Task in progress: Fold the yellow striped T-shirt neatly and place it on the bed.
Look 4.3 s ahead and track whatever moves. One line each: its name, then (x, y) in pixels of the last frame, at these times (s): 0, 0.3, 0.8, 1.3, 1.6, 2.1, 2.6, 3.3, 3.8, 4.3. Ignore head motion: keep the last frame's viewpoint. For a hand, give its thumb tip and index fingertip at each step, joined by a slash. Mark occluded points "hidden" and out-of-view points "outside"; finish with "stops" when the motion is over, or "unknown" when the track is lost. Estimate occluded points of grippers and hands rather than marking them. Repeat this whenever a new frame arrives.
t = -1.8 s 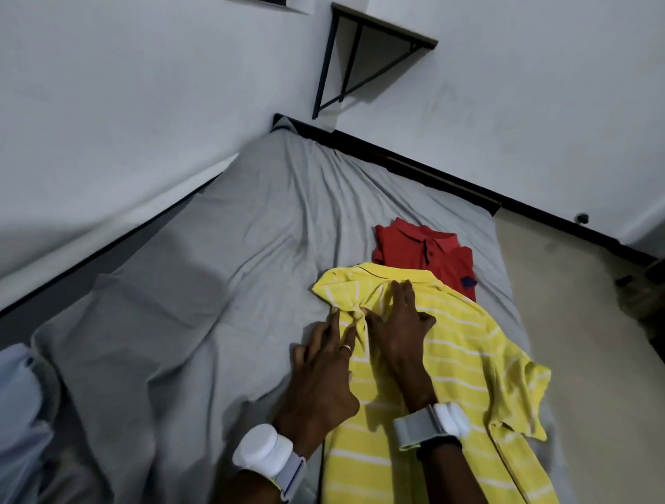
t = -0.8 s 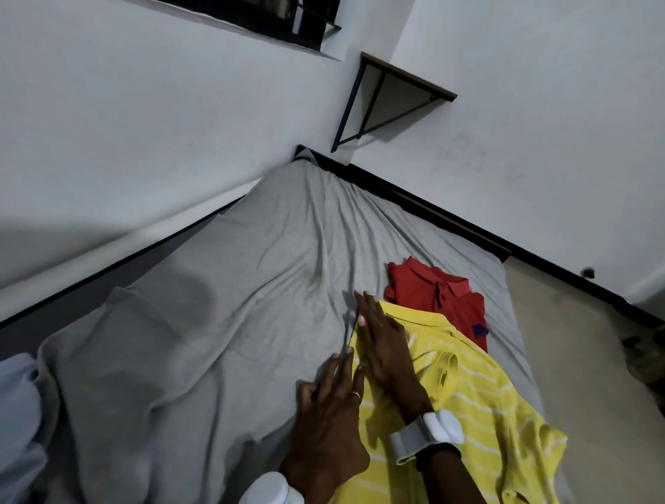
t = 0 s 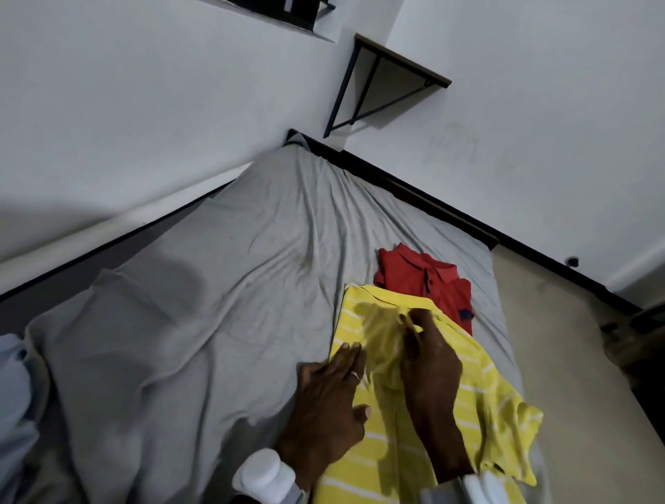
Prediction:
yellow striped polo shirt: (400, 416) (439, 417) (451, 427) (388, 431) (398, 434) (427, 453) outside outside outside outside
left hand: (368, 402)/(370, 346) (333, 368)/(330, 313) (340, 364)/(354, 355) (346, 369)/(352, 371) (344, 355)/(337, 359) (351, 382)/(362, 364) (352, 481)/(366, 429) (520, 475)/(527, 420) unknown
right hand: (411, 342)/(409, 316) (362, 378)/(358, 354) (396, 402)/(391, 354) (407, 435)/(395, 400) (427, 441)/(411, 409) (360, 380)/(366, 349) outside/(389, 493) outside unknown

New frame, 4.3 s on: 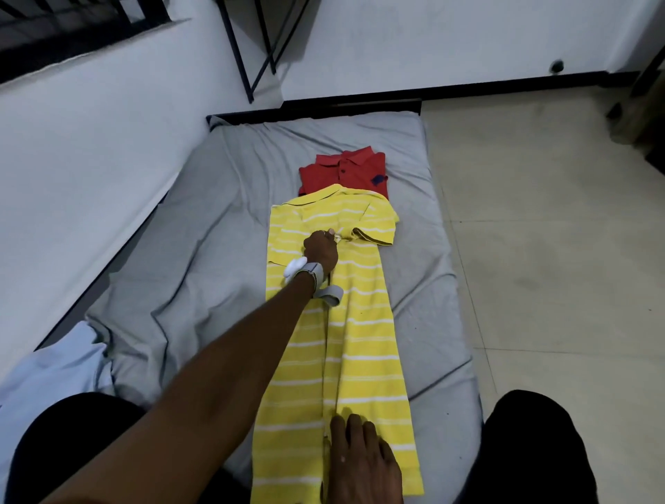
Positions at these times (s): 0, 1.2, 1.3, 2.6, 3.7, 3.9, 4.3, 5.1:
yellow striped polo shirt: (332, 338) (320, 343) (318, 347) (313, 352) (347, 284) (349, 281) (316, 283) (320, 283)
left hand: (328, 230)/(327, 246) (349, 438)/(357, 424) (348, 431)/(358, 422) (349, 483)/(355, 447) (337, 282)/(331, 257) (336, 277)/(332, 253) (315, 249)/(309, 226) (315, 255)/(303, 223)
right hand: (357, 430)/(355, 424) (389, 488)/(385, 420) (389, 484)/(378, 413) (406, 494)/(394, 487) (379, 242)/(387, 247) (366, 218)/(386, 228) (324, 182)/(321, 183) (328, 222)/(308, 198)

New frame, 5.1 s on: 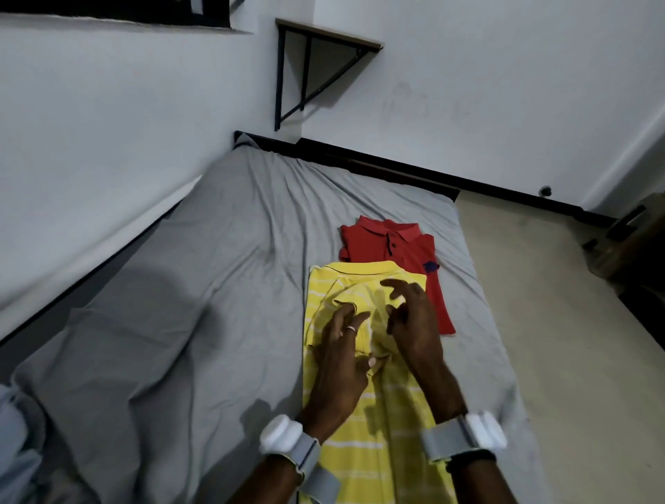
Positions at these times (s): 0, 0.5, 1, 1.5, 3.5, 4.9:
yellow striped polo shirt: (379, 400) (378, 396) (378, 397) (382, 397) outside (374, 340)
left hand: (375, 357)/(371, 312) (356, 362)/(363, 327) (350, 359)/(369, 338) (350, 353)/(360, 342) outside (333, 383)/(312, 368)
right hand: (397, 317)/(383, 283) (391, 297)/(380, 285) (378, 305)/(331, 273) (399, 308)/(383, 293) outside (412, 383)/(430, 389)

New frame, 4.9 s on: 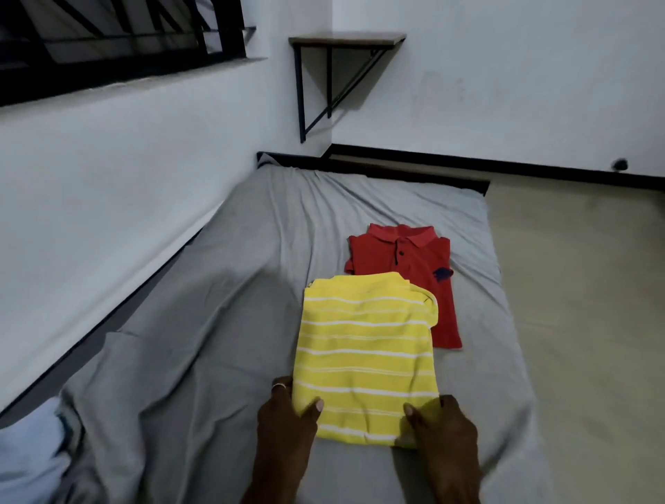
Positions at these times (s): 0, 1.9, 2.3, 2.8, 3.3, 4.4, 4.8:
yellow striped polo shirt: (366, 358) hidden outside outside outside outside (409, 279)
left hand: (321, 403)/(301, 387) (236, 495)/(280, 495) outside/(249, 493) (323, 500)/(331, 481) outside/(277, 491) (325, 366)/(323, 358) (370, 218)/(363, 224)
right hand: (407, 404)/(429, 411) (427, 490)/(413, 452) outside outside/(362, 477) (436, 503)/(433, 483) (459, 409)/(473, 385) (450, 247)/(462, 235)

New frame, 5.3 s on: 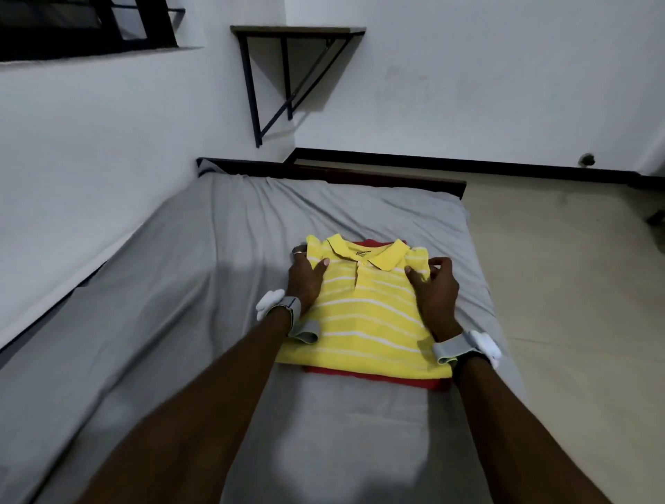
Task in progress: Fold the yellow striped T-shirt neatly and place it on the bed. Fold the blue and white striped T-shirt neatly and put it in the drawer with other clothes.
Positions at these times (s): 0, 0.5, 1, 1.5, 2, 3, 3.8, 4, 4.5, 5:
yellow striped polo shirt: (366, 310) (361, 376) stops
left hand: (328, 261)/(309, 249) (216, 436)/(220, 388) outside unknown
right hand: (406, 267)/(427, 265) (436, 390)/(443, 355) outside unknown

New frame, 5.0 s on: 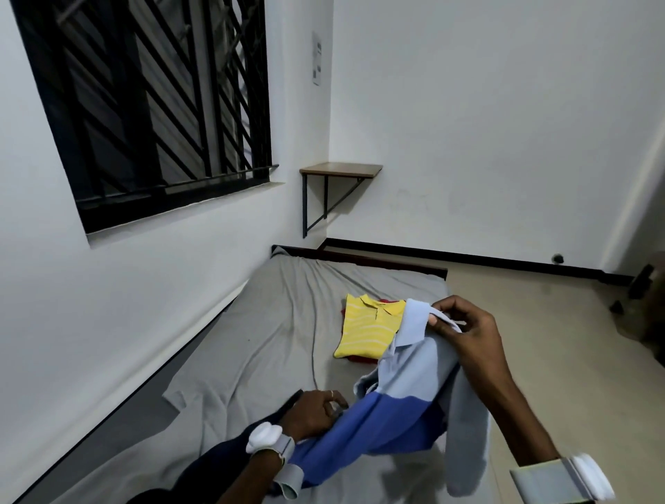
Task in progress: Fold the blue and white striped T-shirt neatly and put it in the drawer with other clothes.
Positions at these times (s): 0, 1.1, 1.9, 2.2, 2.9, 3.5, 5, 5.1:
blue color-block polo shirt: (395, 416) (378, 336) (386, 340) (379, 329) (389, 336) (384, 343) (384, 361) (375, 358)
left hand: (334, 411)/(345, 412) (223, 117)/(226, 122) (261, 139)/(245, 152) (319, 194)/(340, 192) (409, 223)/(406, 200) (389, 212)/(388, 206) (383, 252)/(404, 259) (366, 249)/(393, 257)
right hand: (427, 317)/(432, 319) (564, 204)/(566, 198) (555, 172)/(562, 171) (480, 190)/(482, 179) (452, 191)/(451, 184) (434, 184)/(443, 193) (408, 199)/(427, 237) (410, 207)/(421, 229)

